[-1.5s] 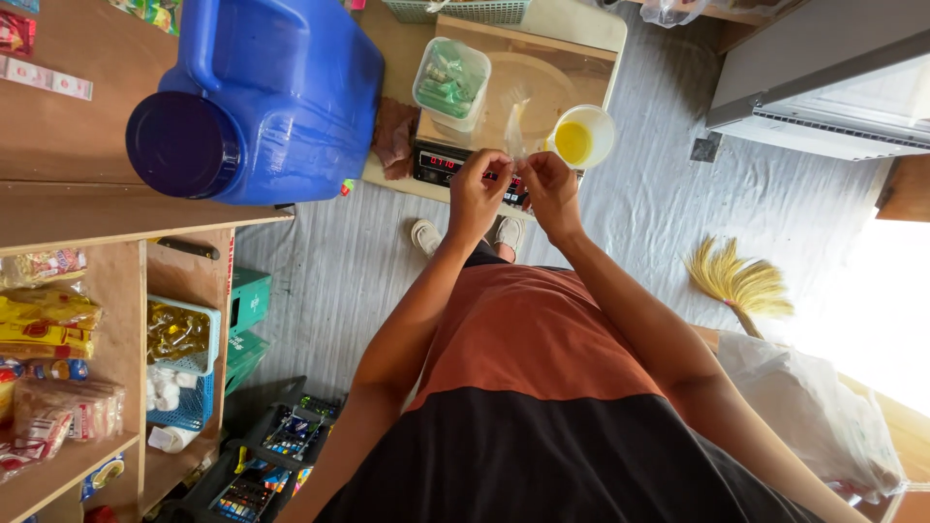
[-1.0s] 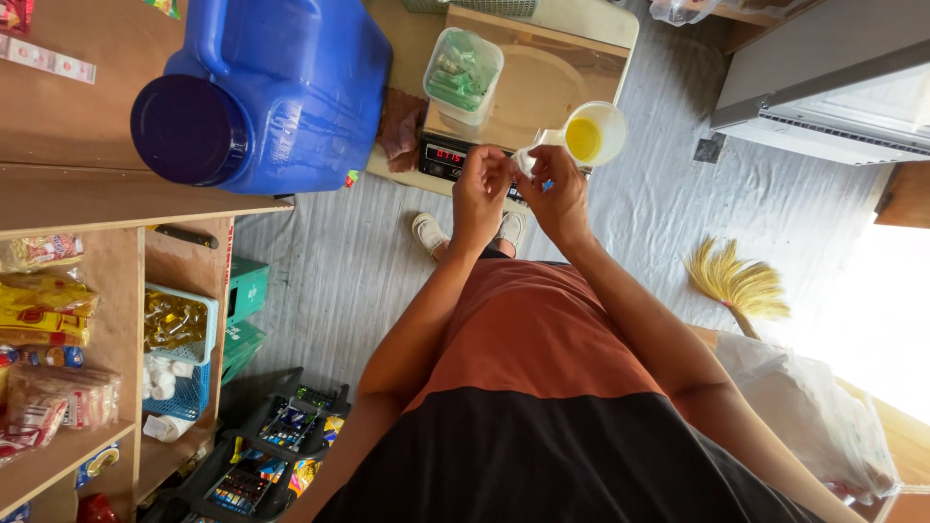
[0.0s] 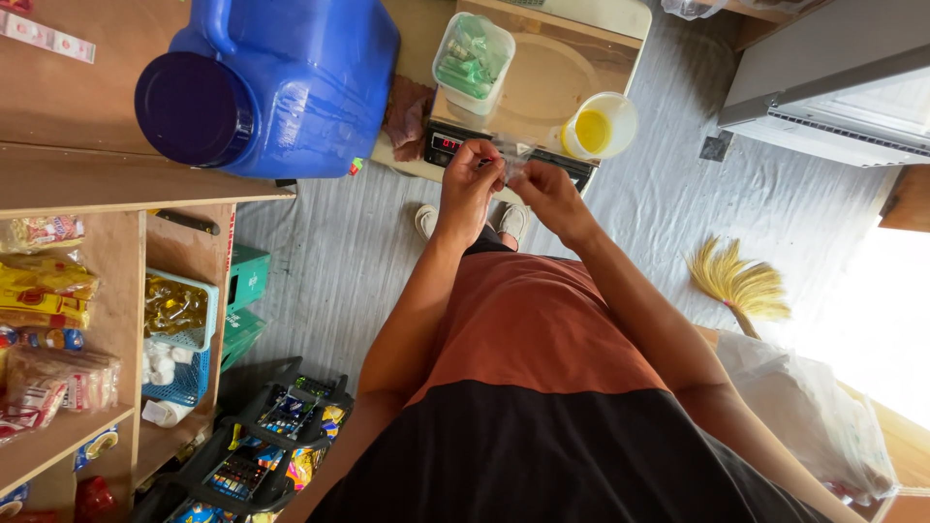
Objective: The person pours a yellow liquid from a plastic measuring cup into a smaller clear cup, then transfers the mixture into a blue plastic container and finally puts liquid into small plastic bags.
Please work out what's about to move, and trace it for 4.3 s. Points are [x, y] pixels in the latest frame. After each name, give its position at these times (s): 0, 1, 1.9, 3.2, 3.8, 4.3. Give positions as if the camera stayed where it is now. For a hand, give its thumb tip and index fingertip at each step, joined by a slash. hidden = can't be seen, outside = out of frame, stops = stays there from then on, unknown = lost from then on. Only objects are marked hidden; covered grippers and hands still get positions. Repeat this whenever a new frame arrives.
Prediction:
small clear plastic bag: [510, 160] [522, 172] [511, 178] [509, 166] [521, 177] [517, 168]
left hand: [503, 165]/[497, 157] [520, 193]/[513, 176] [519, 180]/[515, 158] [500, 174]/[488, 168] [539, 192]/[538, 155] [540, 177]/[533, 154]
right hand: [520, 176]/[519, 187] [531, 173]/[539, 171] [529, 181]/[541, 174] [526, 178]/[533, 160] [534, 177]/[544, 167] [599, 165]/[651, 119]

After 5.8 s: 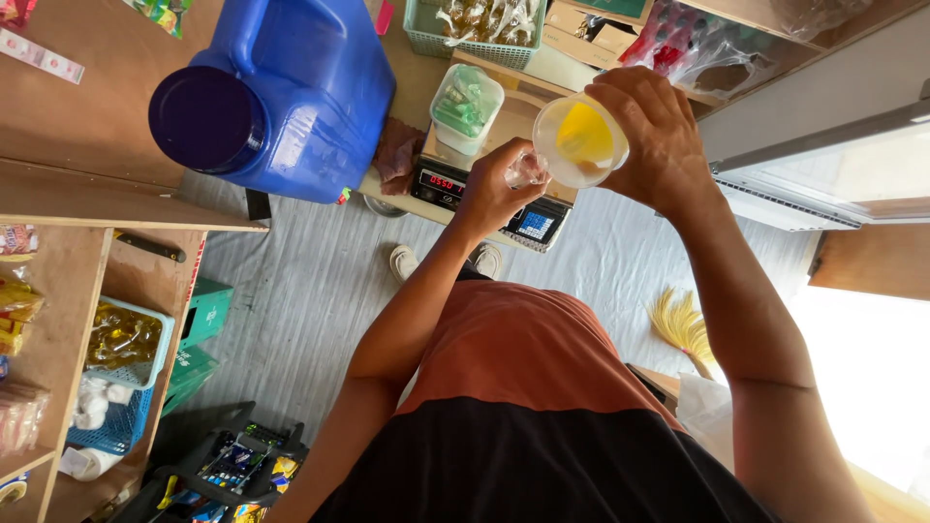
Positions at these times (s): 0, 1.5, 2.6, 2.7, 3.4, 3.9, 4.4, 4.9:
translucent plastic measuring cup: [583, 139] [573, 134] [577, 129] [577, 129] [581, 127] [580, 125] [580, 121] [582, 117]
right hand: [576, 167]/[590, 90] [572, 165]/[574, 83] [580, 162]/[575, 79] stops

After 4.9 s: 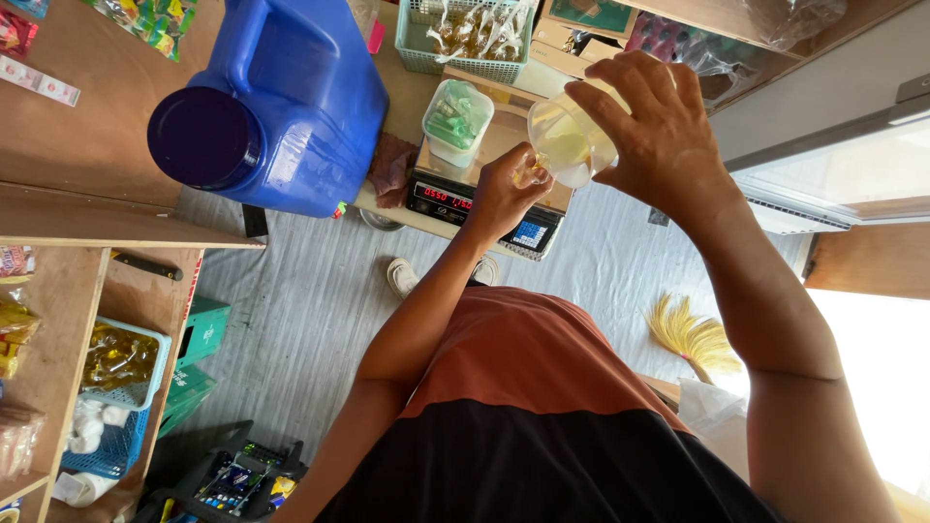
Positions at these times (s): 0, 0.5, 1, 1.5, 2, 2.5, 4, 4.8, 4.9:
right hand: [585, 164]/[570, 86] [587, 161]/[566, 87] [590, 163]/[563, 86] [590, 166]/[555, 93] [586, 168]/[552, 97] [584, 161]/[548, 103] [588, 155]/[531, 108] stops

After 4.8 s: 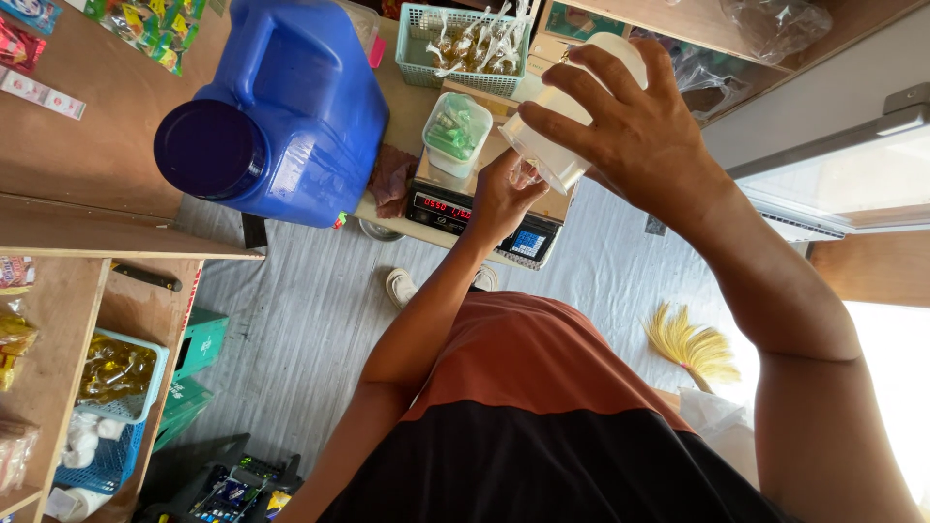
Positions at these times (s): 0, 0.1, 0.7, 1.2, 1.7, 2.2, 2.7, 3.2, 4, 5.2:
translucent plastic measuring cup: [573, 113] [573, 113] [571, 111] [572, 112] [572, 113] [571, 112] [570, 112] [571, 112] [573, 115] [556, 170]
small clear plastic bag: [523, 174] [523, 174] [521, 174] [522, 175] [523, 175] [523, 174] [524, 175] [523, 175] [523, 176] [491, 162]
left hand: [552, 182]/[542, 159] [552, 182]/[543, 159] [551, 180]/[542, 161] [552, 181]/[543, 163] [553, 181]/[544, 162] [553, 181]/[544, 163] [552, 182]/[544, 162] [552, 182]/[542, 165] [551, 181]/[544, 163] [513, 152]/[513, 156]
right hand: [583, 162]/[523, 112] [583, 162]/[522, 111] [581, 153]/[522, 110] [582, 152]/[522, 111] [579, 142]/[521, 112] [575, 133]/[524, 112] [577, 133]/[519, 112] [580, 127]/[521, 111] [580, 139]/[523, 113] [538, 195]/[570, 150]

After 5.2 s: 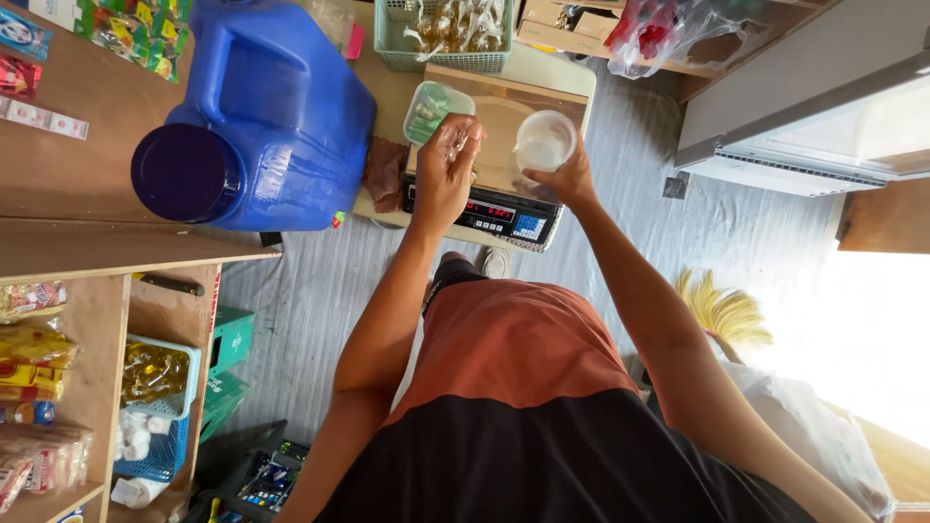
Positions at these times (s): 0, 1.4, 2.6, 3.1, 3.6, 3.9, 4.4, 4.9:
translucent plastic measuring cup: [543, 145] [455, 193] stops
small clear plastic bag: [458, 144] [256, 250] [195, 283] [175, 291] [219, 278] [208, 287] [225, 291] [209, 294]
left hand: [479, 131]/[481, 135] [279, 277]/[270, 208] [155, 284]/[198, 302] [138, 291]/[188, 307] [171, 275]/[209, 292] [173, 271]/[212, 280] [158, 287]/[210, 301] [145, 285]/[193, 310]
right hand: [525, 173]/[555, 123] [273, 258]/[265, 252] [263, 321]/[264, 281] [238, 358]/[259, 301] [289, 311]/[295, 285] [258, 349]/[275, 298] [293, 317]/[273, 303] [285, 323]/[262, 317]

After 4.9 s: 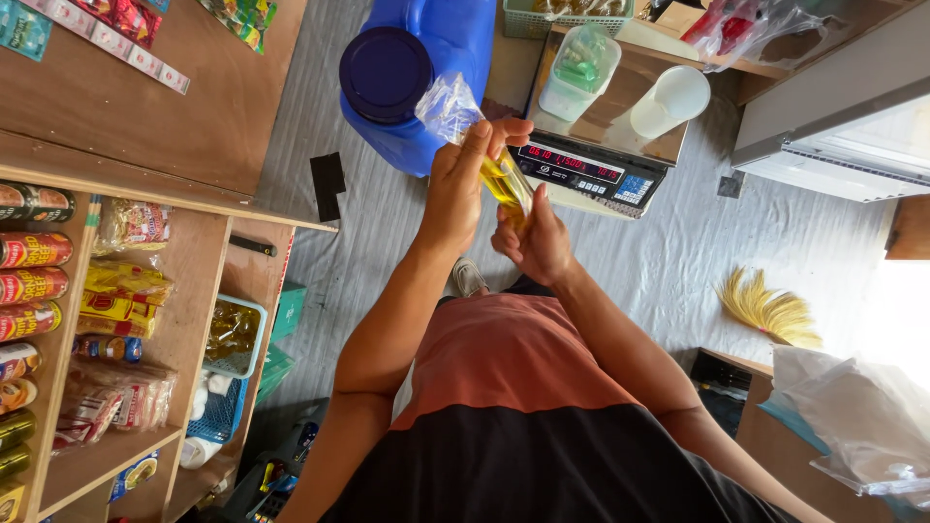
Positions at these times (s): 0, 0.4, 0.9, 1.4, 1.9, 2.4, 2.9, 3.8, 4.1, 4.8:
small clear plastic bag: [487, 157] [482, 156] [475, 156] [490, 167] [511, 182] [498, 169] [483, 171] [485, 163] [481, 167] [503, 204]
left hand: [476, 122]/[493, 160] [470, 119]/[491, 153] [458, 120]/[480, 149] [499, 144]/[504, 179] [522, 172]/[517, 205] [490, 135]/[503, 165] [481, 138]/[502, 158] [470, 127]/[490, 153] [467, 128]/[485, 155] [513, 173]/[521, 194]
right hand: [531, 201]/[496, 201] [507, 211]/[510, 185] [489, 213]/[518, 173] [521, 186]/[518, 148] [598, 70]/[578, 85] [494, 224]/[527, 182] [511, 227]/[512, 199] [520, 212]/[509, 205] [514, 217]/[515, 190] [501, 198]/[504, 148]

